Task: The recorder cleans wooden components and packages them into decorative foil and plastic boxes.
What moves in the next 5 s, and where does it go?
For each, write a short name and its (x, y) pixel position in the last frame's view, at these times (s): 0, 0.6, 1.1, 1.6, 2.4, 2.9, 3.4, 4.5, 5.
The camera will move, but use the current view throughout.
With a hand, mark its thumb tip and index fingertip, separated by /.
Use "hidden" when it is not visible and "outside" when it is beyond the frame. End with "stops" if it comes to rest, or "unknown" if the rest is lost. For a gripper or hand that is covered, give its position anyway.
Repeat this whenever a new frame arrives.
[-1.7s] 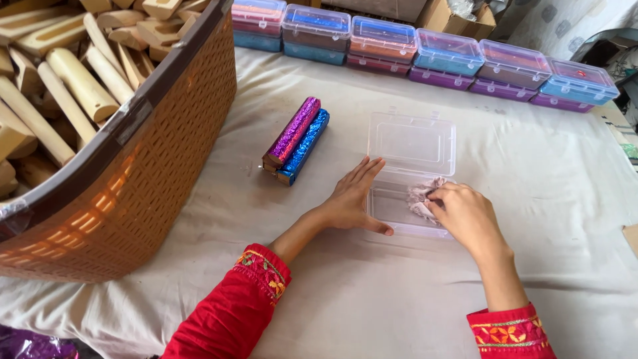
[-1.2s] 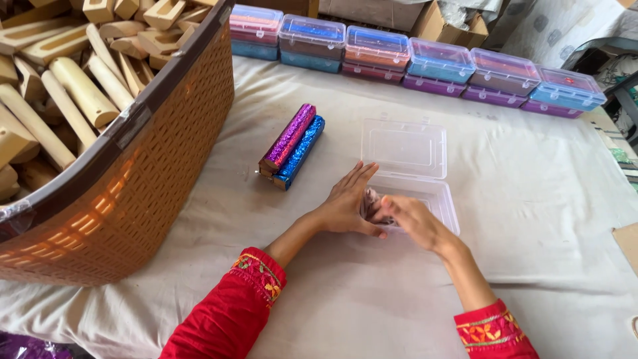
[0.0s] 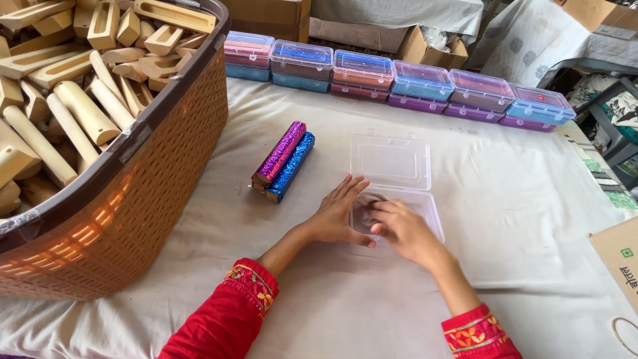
pale pink cleaning cloth: (367, 210) (370, 222) (398, 207) (405, 219) (383, 203) (381, 218) (357, 218) (393, 227) (387, 202)
right hand: (369, 229)/(371, 212) (376, 227)/(385, 238) (380, 221)/(402, 211) (399, 223)/(421, 230) (383, 216)/(387, 206) (375, 221)/(388, 222) (364, 223)/(368, 232) (382, 224)/(400, 235) (384, 219)/(388, 215)

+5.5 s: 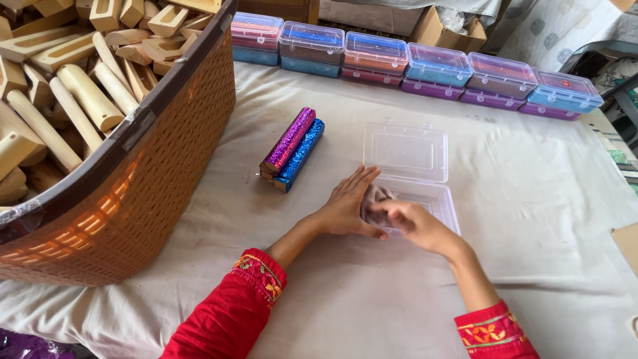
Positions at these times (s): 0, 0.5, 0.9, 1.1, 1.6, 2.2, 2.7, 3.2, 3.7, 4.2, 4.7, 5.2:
pale pink cleaning cloth: (376, 202) (390, 204) (414, 203) (384, 198) (418, 217) (390, 198) (409, 199) (389, 211) (416, 211) (377, 196) (397, 207) (422, 206)
right hand: (395, 217)/(373, 208) (402, 223)/(391, 211) (422, 201)/(423, 190) (378, 210)/(382, 196) (403, 207)/(421, 217) (390, 205)/(394, 199) (411, 202)/(409, 190) (387, 210)/(391, 213) (399, 208)/(426, 225) (386, 201)/(383, 190) (407, 220)/(406, 213) (430, 208)/(429, 203)

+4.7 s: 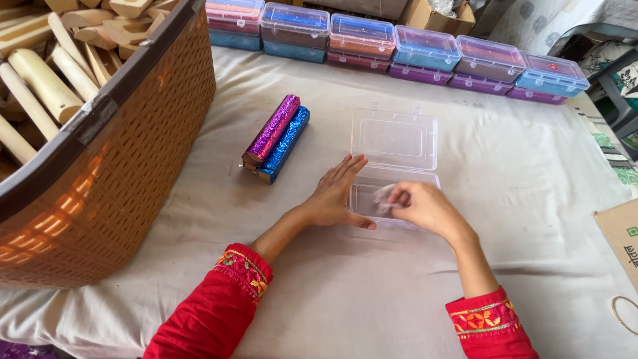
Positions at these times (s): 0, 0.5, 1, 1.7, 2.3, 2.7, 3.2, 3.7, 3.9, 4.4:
pale pink cleaning cloth: (386, 198) (411, 197) (363, 195) (359, 204) (413, 189) (398, 188) (362, 203) (392, 208) (363, 208) (394, 193)
right hand: (396, 211)/(395, 204) (419, 199)/(419, 194) (369, 204)/(364, 204) (353, 200)/(373, 219) (418, 188)/(420, 173) (388, 189)/(394, 182) (383, 207)/(366, 215) (377, 202)/(387, 205) (371, 211)/(360, 204) (378, 195)/(400, 198)

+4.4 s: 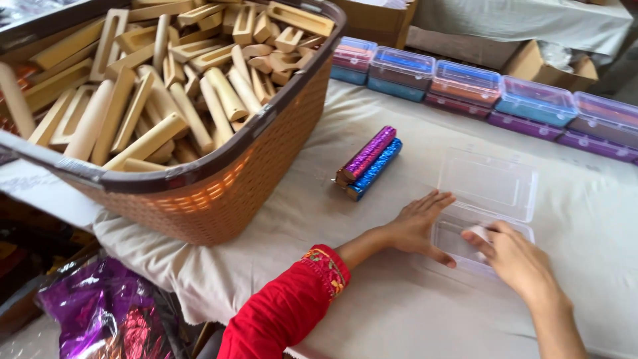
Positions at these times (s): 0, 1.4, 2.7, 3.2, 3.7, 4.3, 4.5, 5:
pale pink cleaning cloth: (480, 237) (606, 229) (184, 155) (210, 138) stops
purple foil-wrapped wooden block: (368, 154) (368, 154) (368, 154) (368, 154) (368, 154) (368, 154) (381, 140) (465, 205)
left hand: (450, 268)/(452, 197) (447, 268)/(449, 198) (452, 247)/(459, 209) (455, 271)/(456, 203) (455, 250)/(461, 184) (365, 154)/(362, 125) (365, 153)/(357, 120) (458, 202)/(432, 167)
right hand: (463, 234)/(484, 244) (601, 231)/(612, 228) (176, 134)/(193, 161) (442, 232)/(460, 196) (469, 239)/(488, 205) (469, 238)/(486, 206) (470, 238)/(487, 205) (479, 234)/(512, 202)

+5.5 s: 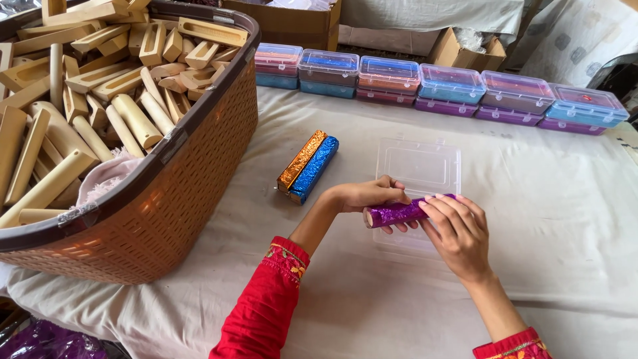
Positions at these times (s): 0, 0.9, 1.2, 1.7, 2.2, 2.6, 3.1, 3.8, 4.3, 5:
purple foil-wrapped wooden block: (409, 210) (419, 209) (419, 208) (422, 208) (419, 207) (419, 207) (418, 206) (417, 206) (423, 209) (423, 212)
orange foil-wrapped wooden block: (302, 160) (302, 160) (302, 160) (302, 160) (302, 160) (310, 155) (309, 155) (310, 153) (366, 141) (437, 198)
left hand: (407, 198)/(408, 203) (403, 218)/(402, 202) (402, 215)/(403, 202) (402, 214)/(401, 195) (303, 153)/(303, 150) (304, 168)/(295, 149) (307, 172)/(293, 141) (306, 169)/(293, 137) (359, 143)/(334, 123) (421, 191)/(407, 177)
right hand: (421, 215)/(422, 202) (432, 215)/(432, 202) (434, 211)/(434, 204) (451, 209)/(450, 193) (441, 209)/(442, 201) (442, 210)/(442, 203) (441, 210)/(439, 203) (436, 212)/(435, 206) (435, 212)/(436, 200) (432, 215)/(441, 195)

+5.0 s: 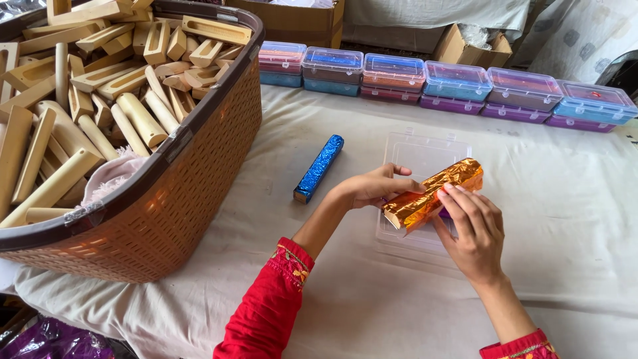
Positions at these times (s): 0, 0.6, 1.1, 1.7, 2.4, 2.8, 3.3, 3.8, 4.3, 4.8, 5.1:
orange foil-wrapped wooden block: (434, 194) (436, 200) (443, 200) (447, 194) (435, 195) (429, 195) (413, 214) (413, 218) (412, 220) (417, 218) (423, 218)
left hand: (420, 187)/(407, 174) (423, 182)/(427, 191) (440, 214)/(437, 195) (432, 196)/(440, 186) (420, 185)/(439, 172) (410, 189)/(425, 174) (412, 211)/(399, 205) (412, 213)/(405, 206) (408, 212)/(403, 207) (406, 210)/(392, 201) (391, 222)/(413, 180)
right hand: (432, 212)/(440, 192) (449, 204)/(445, 191) (446, 209)/(442, 196) (447, 203)/(452, 185) (441, 206)/(453, 182) (437, 212)/(443, 185) (430, 221)/(430, 199) (427, 221)/(427, 203) (425, 220)/(428, 208) (426, 220)/(427, 208) (427, 227)/(432, 195)

